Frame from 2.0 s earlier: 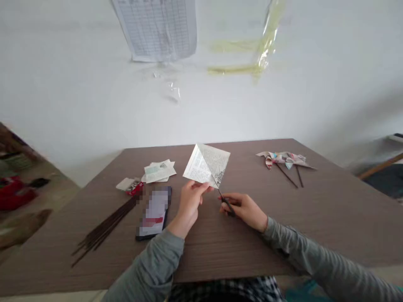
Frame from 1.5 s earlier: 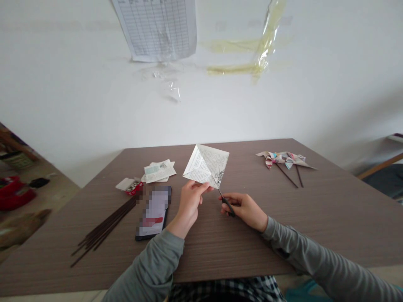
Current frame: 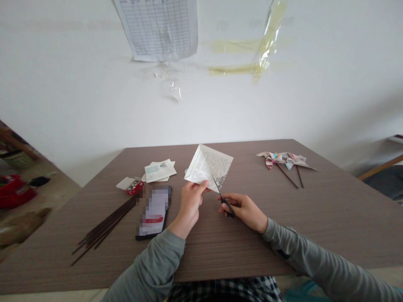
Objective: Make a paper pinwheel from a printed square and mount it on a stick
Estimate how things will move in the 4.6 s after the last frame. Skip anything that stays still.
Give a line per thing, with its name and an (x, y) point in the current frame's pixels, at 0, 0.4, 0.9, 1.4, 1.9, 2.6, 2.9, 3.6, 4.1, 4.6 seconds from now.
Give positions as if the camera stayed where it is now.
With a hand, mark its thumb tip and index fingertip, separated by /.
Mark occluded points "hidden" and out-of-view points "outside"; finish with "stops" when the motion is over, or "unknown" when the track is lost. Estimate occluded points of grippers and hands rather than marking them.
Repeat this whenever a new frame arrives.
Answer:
printed paper square: (209, 167) (211, 168) (212, 168) (207, 168) (210, 173) (220, 185) (221, 185) (224, 174) (221, 177) (219, 175)
black-handled scissors: (223, 200) (224, 198) (224, 198) (224, 199) (236, 187) (238, 182) (239, 182) (244, 179) (236, 185) (236, 186)
left hand: (212, 179)/(205, 181) (214, 181)/(208, 181) (213, 182)/(207, 182) (210, 181)/(204, 181) (211, 181)/(205, 184) (218, 187)/(208, 195) (217, 188)/(210, 193) (217, 190)/(211, 189) (211, 183)/(206, 184) (223, 191)/(216, 191)
right hand: (214, 205)/(215, 202) (215, 205)/(216, 201) (214, 205)/(216, 202) (216, 207)/(217, 204) (230, 191)/(228, 184) (235, 187)/(233, 179) (236, 188)/(234, 179) (235, 184)/(239, 176) (228, 191)/(231, 182) (226, 188)/(231, 182)

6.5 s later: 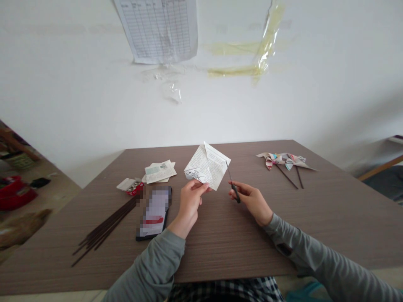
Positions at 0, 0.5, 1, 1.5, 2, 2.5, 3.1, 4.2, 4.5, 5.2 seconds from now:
printed paper square: (208, 165) (204, 163) (202, 162) (200, 161) (202, 162) stops
black-handled scissors: (233, 185) (228, 197) (229, 195) (227, 199) stops
right hand: (226, 191)/(225, 183) (221, 207)/(220, 198) (222, 197)/(222, 200) (221, 204)/(220, 203) (218, 209)/(218, 205) stops

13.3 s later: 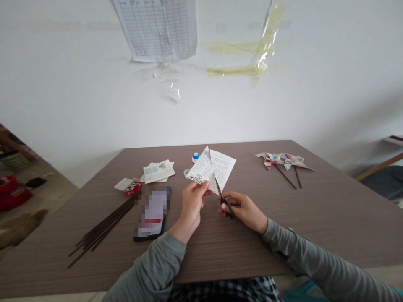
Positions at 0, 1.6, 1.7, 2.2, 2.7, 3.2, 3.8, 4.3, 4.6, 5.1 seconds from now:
printed paper square: (212, 169) (215, 182) (217, 185) (219, 187) (223, 181) (222, 176) (221, 176) (219, 174) (212, 170) (204, 164)
black-handled scissors: (222, 200) (238, 192) (239, 187) (239, 186) (243, 182) (243, 180) (240, 183) (239, 183) (235, 185) (230, 196)
left hand: (214, 179)/(205, 187) (205, 188)/(203, 193) (204, 189)/(203, 195) (204, 189)/(203, 196) (209, 185)/(206, 188) (221, 192)/(217, 192) (220, 189)/(212, 190) (218, 189)/(211, 192) (215, 184)/(205, 187) (208, 179)/(198, 182)
right hand: (214, 208)/(217, 202) (230, 195)/(231, 191) (233, 190)/(233, 186) (230, 193)/(235, 185) (233, 189)/(240, 181) (232, 186)/(240, 179) (227, 188)/(234, 181) (227, 188)/(235, 182) (226, 190)/(229, 185) (223, 203)/(223, 199)

